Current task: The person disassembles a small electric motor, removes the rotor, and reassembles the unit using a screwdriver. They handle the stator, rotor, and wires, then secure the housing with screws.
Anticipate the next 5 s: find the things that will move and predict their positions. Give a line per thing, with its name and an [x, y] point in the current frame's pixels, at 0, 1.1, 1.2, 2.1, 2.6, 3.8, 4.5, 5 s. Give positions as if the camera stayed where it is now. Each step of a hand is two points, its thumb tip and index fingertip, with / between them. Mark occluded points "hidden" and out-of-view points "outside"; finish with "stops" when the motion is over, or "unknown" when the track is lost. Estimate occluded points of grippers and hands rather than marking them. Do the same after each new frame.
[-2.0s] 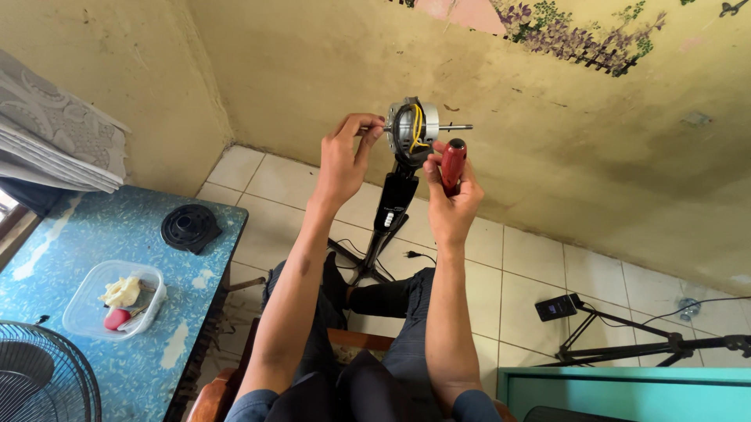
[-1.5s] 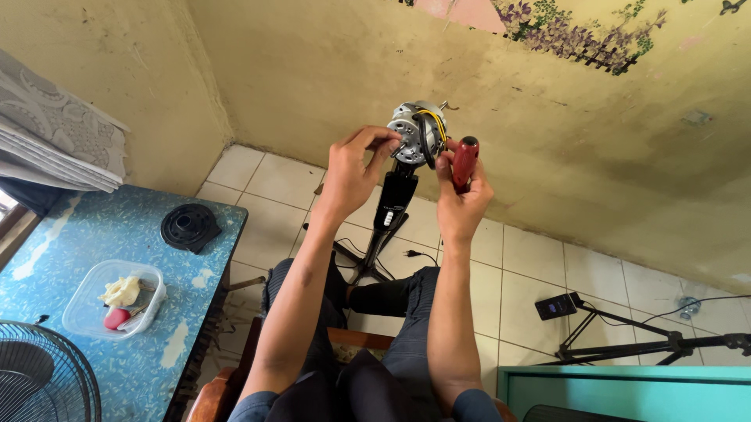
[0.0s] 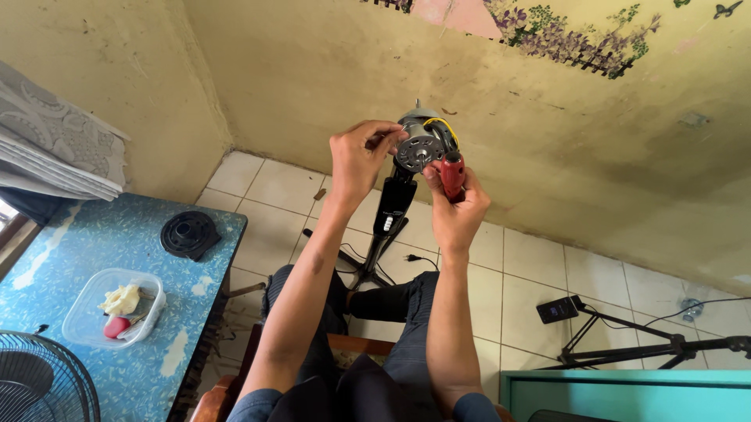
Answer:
red-handled screwdriver: [452, 181] [453, 181] [455, 181] [467, 171] [472, 167] [470, 156] [467, 158] [461, 162]
left hand: [397, 133]/[398, 126] [411, 131]/[410, 117] [410, 131]/[407, 119] [430, 147]/[429, 128] [431, 154]/[441, 139] [424, 150]/[429, 139] [412, 140]/[424, 126] [418, 134]/[423, 124]
right hand: [429, 169]/[438, 167] [429, 168]/[439, 164] [431, 169]/[441, 164] [445, 158]/[447, 153] [445, 151]/[448, 145] [446, 145]/[442, 140] [446, 142]/[446, 134] [441, 147]/[441, 139]

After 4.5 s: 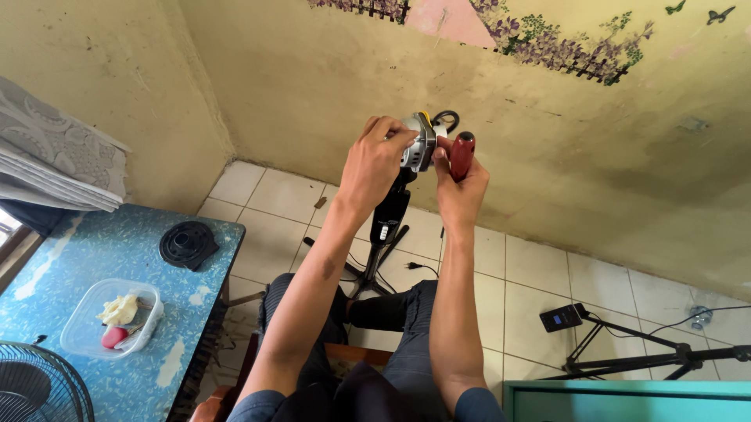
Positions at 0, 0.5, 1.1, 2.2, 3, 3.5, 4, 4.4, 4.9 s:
red-handled screwdriver: [460, 163] [453, 168] [452, 167] [451, 168] [450, 167] [450, 167] [447, 168] stops
left hand: [404, 146]/[415, 133] [410, 141]/[414, 130] [410, 142]/[413, 134] [408, 140]/[410, 133] [407, 143]/[411, 129] [407, 156]/[414, 134] [403, 156]/[413, 135] [404, 151]/[407, 126] [425, 170]/[408, 128]
right hand: [438, 148]/[438, 140] [433, 152]/[433, 145] [431, 153]/[432, 145] [430, 153]/[431, 144] [429, 154]/[430, 146] [429, 154]/[431, 145] [427, 155]/[428, 145] stops

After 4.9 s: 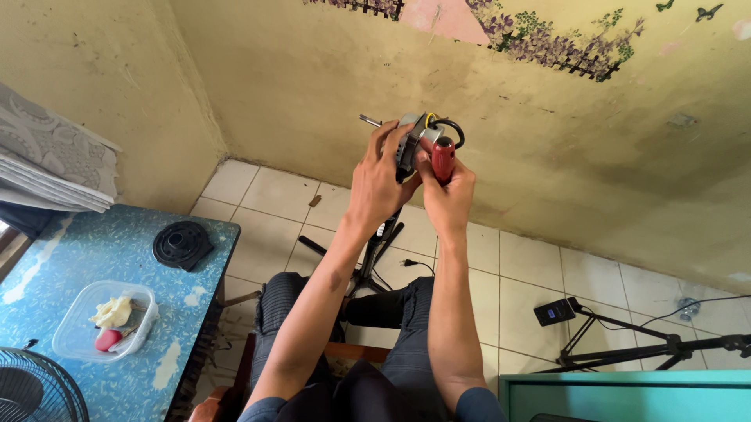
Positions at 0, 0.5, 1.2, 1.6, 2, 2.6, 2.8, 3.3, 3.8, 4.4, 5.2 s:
red-handled screwdriver: [442, 166] [450, 169] [531, 219] [492, 213] [490, 216] [474, 224] [478, 222] [463, 212] [470, 215] [459, 223] [460, 224]
left hand: [424, 169]/[407, 126] [425, 165]/[401, 127] [415, 161]/[399, 123] stops
right hand: [421, 153]/[424, 141] [424, 157]/[420, 151] [560, 210]/[521, 222] [506, 197]/[485, 213] [500, 203]/[482, 216] [466, 212]/[461, 217] [468, 231]/[465, 221] [451, 215]/[476, 208] [455, 217]/[497, 227] [446, 225]/[485, 237] [445, 228]/[486, 238]

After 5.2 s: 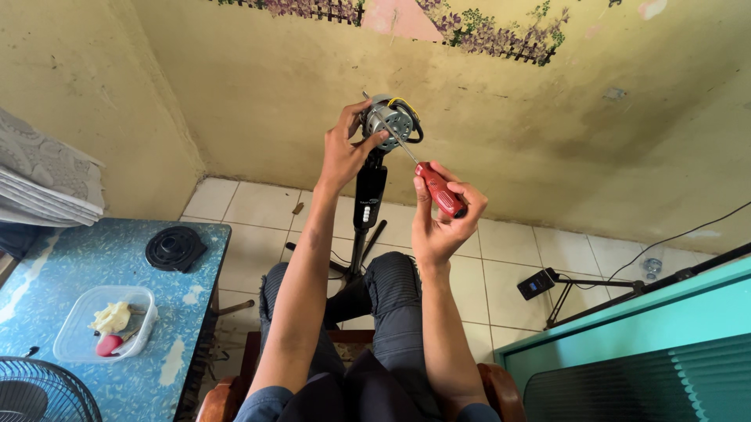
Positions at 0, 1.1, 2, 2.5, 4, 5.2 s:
red-handled screwdriver: [428, 176] [442, 166] [476, 149] [478, 143] [481, 147] [466, 173]
left hand: [384, 134]/[370, 103] [391, 133]/[370, 103] [406, 131]/[383, 109] [407, 132]/[385, 112] [409, 135]/[387, 116] [409, 133]/[384, 97]
right hand: [416, 182]/[451, 184] [439, 169]/[450, 164] [459, 149]/[465, 143] [459, 138]/[462, 135] [437, 132]/[441, 129] [430, 141]/[431, 142]

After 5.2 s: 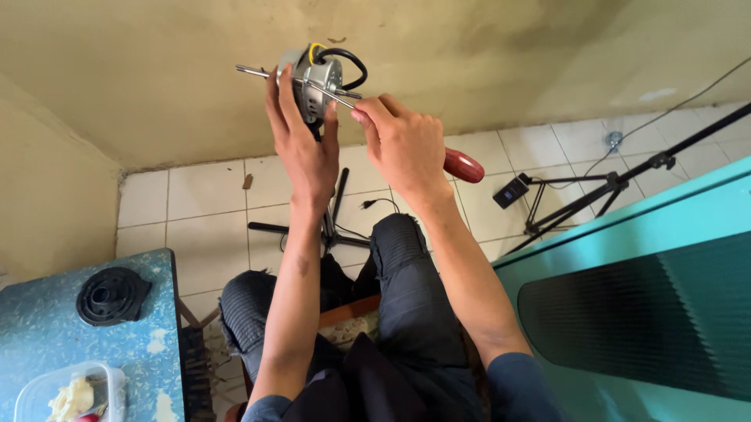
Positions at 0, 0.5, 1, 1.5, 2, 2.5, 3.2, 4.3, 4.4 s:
red-handled screwdriver: [413, 142] [413, 135] [413, 121] [414, 139] [407, 136] [407, 146] [414, 131] [424, 113] [423, 118]
left hand: [331, 105]/[284, 68] [329, 110]/[284, 74] [326, 115]/[282, 74] [327, 109]/[323, 92] [312, 109]/[313, 96] [321, 112]/[269, 71] [329, 111]/[285, 79] stops
right hand: [359, 113]/[361, 114] [363, 114]/[361, 112] [352, 105]/[356, 109] [357, 118]/[359, 109] [383, 140]/[392, 113] [394, 155]/[397, 138] [405, 141]/[400, 126] [412, 118]/[421, 114] [409, 120]/[419, 117]

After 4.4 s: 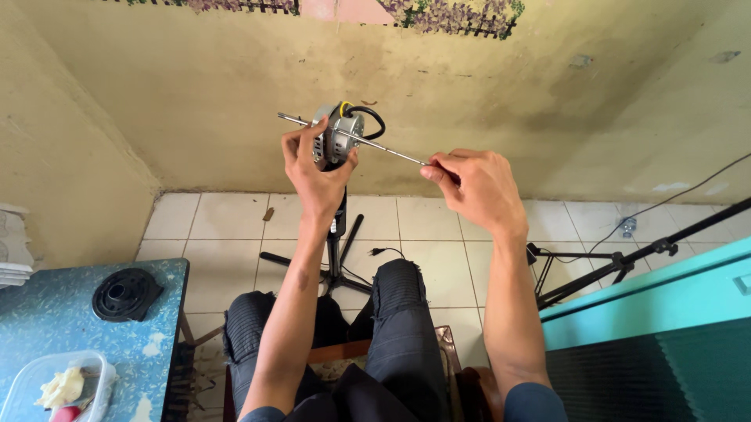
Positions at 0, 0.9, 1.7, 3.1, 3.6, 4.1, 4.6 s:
red-handled screwdriver: [435, 168] [425, 181] [431, 177] [139, 302] [128, 315] [125, 318] [92, 335]
silver fan motor with wires: [337, 134] [342, 133] [344, 133] [300, 121] hidden hidden hidden
left hand: [352, 150]/[325, 118] [359, 149]/[324, 120] [361, 149]/[328, 121] [71, 339]/[67, 336] [85, 377]/[78, 360] [80, 379]/[69, 366] [74, 390]/[46, 368]
right hand: [423, 168]/[431, 167] [410, 185]/[425, 177] [414, 180]/[431, 176] [146, 312]/[147, 301] [133, 318]/[132, 305] [132, 322]/[127, 311] [104, 323]/[97, 315]

